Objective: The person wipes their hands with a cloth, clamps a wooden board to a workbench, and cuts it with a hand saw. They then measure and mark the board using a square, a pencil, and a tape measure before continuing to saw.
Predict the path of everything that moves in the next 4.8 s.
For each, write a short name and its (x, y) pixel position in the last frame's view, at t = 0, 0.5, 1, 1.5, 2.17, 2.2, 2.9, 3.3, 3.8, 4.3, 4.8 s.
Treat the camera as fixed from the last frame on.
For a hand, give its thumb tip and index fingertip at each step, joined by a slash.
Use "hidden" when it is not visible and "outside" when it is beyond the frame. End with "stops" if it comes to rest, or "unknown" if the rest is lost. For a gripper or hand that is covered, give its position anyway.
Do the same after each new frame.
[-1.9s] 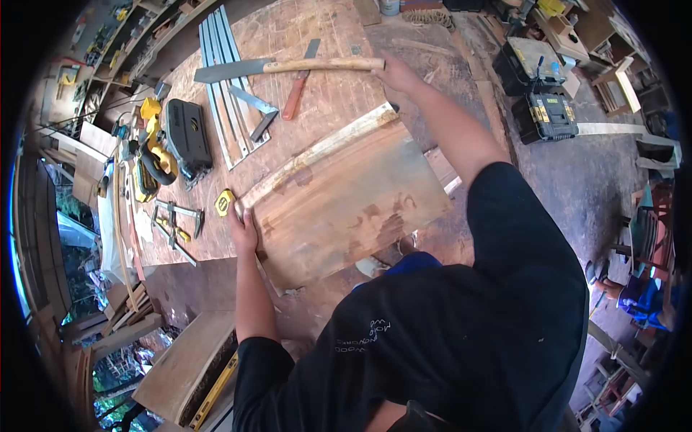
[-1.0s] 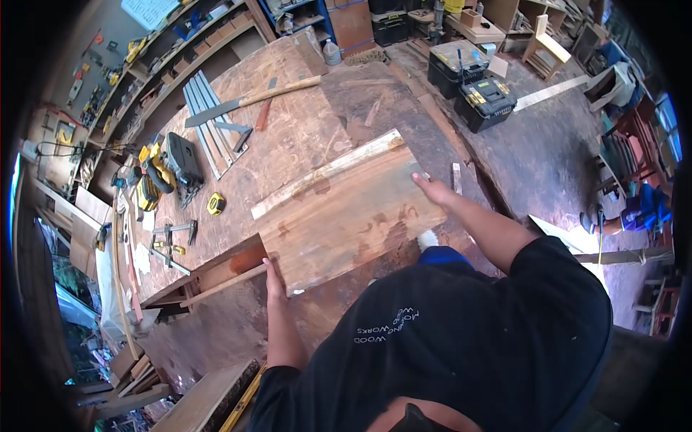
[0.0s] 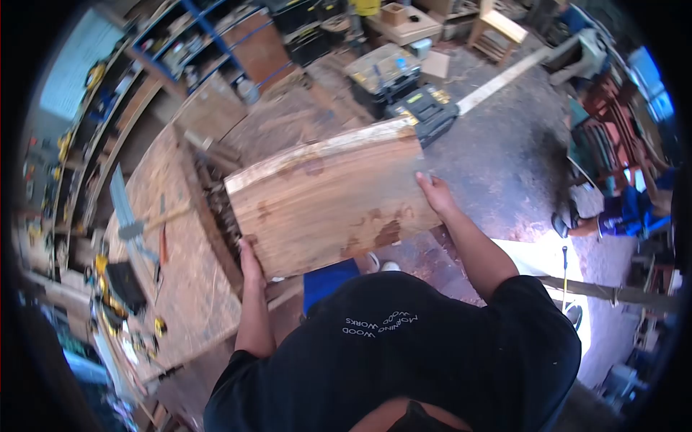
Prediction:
wooden slab with dark stains: (330, 200) (314, 83) (260, 46) (226, 58) (169, 63) (171, 64) (236, 72) (245, 69) (241, 74) (245, 69) (255, 74)
left hand: (239, 241)/(254, 235) (234, 111)/(248, 116) (199, 80)/(209, 85) (187, 100)/(199, 102) (179, 108)/(190, 112) (181, 109)/(191, 114) (213, 116)/(216, 125) (233, 101)/(235, 110) (231, 93)/(235, 102) (245, 101)/(248, 109) (248, 100)/(248, 109)
right hand: (419, 174)/(418, 180) (396, 57)/(384, 69) (318, 6)/(314, 18) (250, 14)/(251, 21) (173, 49)/(175, 48) (174, 52)/(176, 51) (240, 62)/(237, 63) (247, 59)/(245, 59) (245, 63)/(243, 63) (246, 59)/(244, 59) (255, 62)/(253, 60)

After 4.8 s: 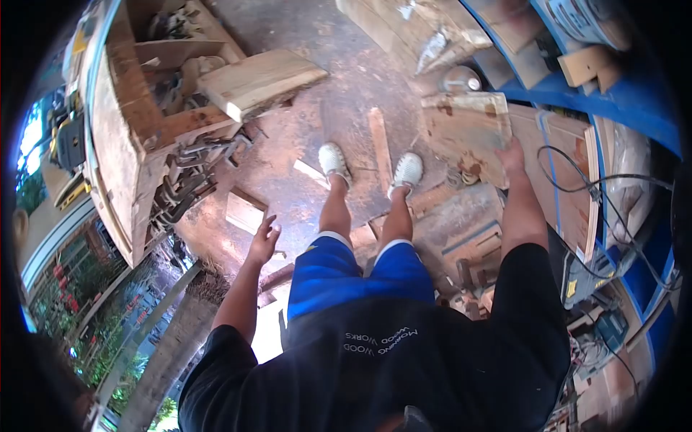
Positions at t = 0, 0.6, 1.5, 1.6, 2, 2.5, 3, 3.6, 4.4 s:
pale wooden slab with light edge: (261, 83) (258, 82) (344, 145) (364, 176) (328, 242) (212, 300) (140, 289) (133, 249) (138, 250)
left hand: (279, 228)/(275, 217) (239, 94)/(238, 109) (304, 194)/(297, 165) (318, 219)/(319, 189) (278, 289)/(277, 270) (223, 329)/(222, 327) (178, 330)/(177, 313) (128, 288)/(136, 276) (111, 256)/(115, 247)
right hand: (494, 148)/(509, 136) (447, 223)/(465, 202) (361, 163)/(351, 114) (378, 206)/(345, 164) (320, 282)/(302, 256) (194, 332)/(186, 323) (105, 324)/(100, 310) (107, 247)/(113, 241) (153, 293)/(156, 284)

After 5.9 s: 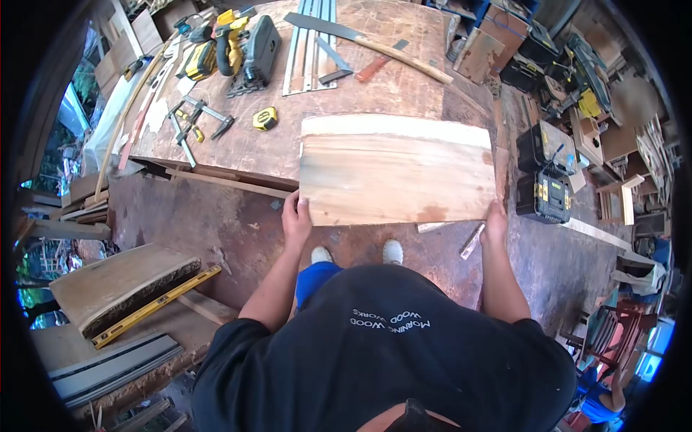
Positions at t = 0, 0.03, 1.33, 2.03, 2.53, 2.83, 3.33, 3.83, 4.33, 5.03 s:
yellow tape measure: (265, 119) (265, 119) (249, 139) (247, 140) (242, 138) (242, 138) (242, 138) (242, 138) (242, 138) (261, 175)
left hand: (301, 197)/(299, 190) (299, 194)/(297, 187) (252, 149)/(247, 126) (248, 149)/(243, 128) (257, 155)/(249, 133) (340, 211)/(340, 177) (281, 236)/(274, 212) (259, 237)/(246, 222) (223, 177)/(216, 161) (245, 175)/(257, 163)
right hand: (495, 200)/(489, 195) (494, 202)/(488, 196) (292, 171)/(311, 144) (424, 230)/(454, 224) (406, 213)/(426, 194) (459, 201)/(478, 186) (499, 215)/(515, 210) (464, 204)/(485, 189) (291, 195)/(304, 167) (235, 192)/(244, 165)

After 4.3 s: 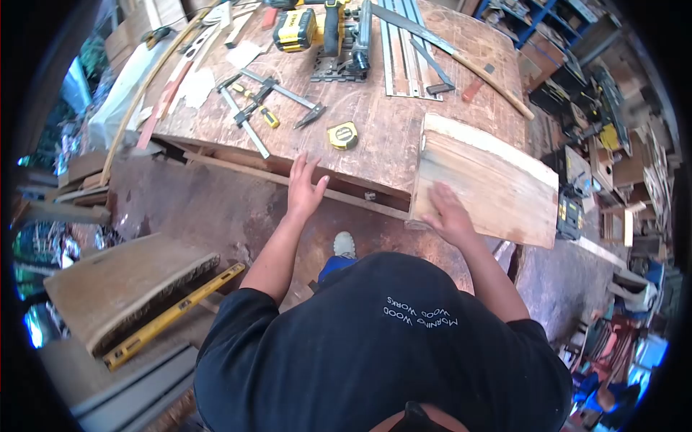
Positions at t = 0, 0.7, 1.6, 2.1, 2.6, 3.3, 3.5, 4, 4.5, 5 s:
yellow tape measure: (343, 136) (387, 186) (447, 239) (467, 209) (343, 172) (340, 137) stops
metal try square: (440, 73) (440, 73) (440, 73) (440, 73) (443, 74) (466, 76) (570, 172) (544, 248) (547, 232) (549, 233)
left hand: (325, 179)/(318, 158) (383, 186)/(391, 173) (341, 123)/(341, 129) (460, 201)/(459, 192) (342, 172)/(333, 160) (420, 142)/(423, 123) (512, 196)/(520, 185) (550, 257)/(553, 253) (533, 208)/(541, 192) (535, 208)/(541, 193)
right hand: (425, 213)/(436, 186) (376, 206)/(385, 175) (443, 255)/(450, 221) (462, 228)/(478, 186) (439, 93)/(439, 91) (493, 98)/(494, 91) (577, 208)/(582, 201) (543, 267)/(543, 264) (545, 252)/(543, 250) (545, 252)/(545, 250)

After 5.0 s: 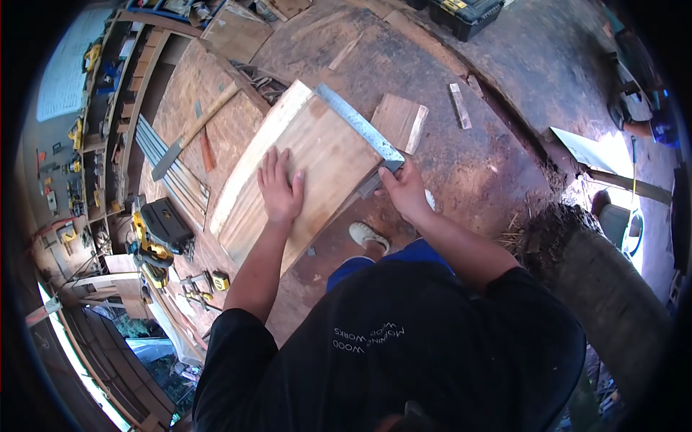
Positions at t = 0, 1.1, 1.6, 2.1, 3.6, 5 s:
yellow tape measure: (221, 281) (221, 281) (221, 281) (220, 275) (315, 206) (272, 80)
metal try square: (370, 134) (379, 116) (314, 173) (218, 261) (208, 248) (208, 248)
left hand: (300, 172)/(286, 151) (298, 171)/(282, 153) (296, 242)/(285, 223) (226, 277)/(208, 275) (300, 218)/(299, 219) (364, 180)/(371, 182)
right hand: (381, 168)/(386, 160) (397, 161)/(401, 149) (341, 211)/(343, 199) (224, 274)/(227, 263) (321, 225)/(294, 211) (279, 69)/(278, 93)

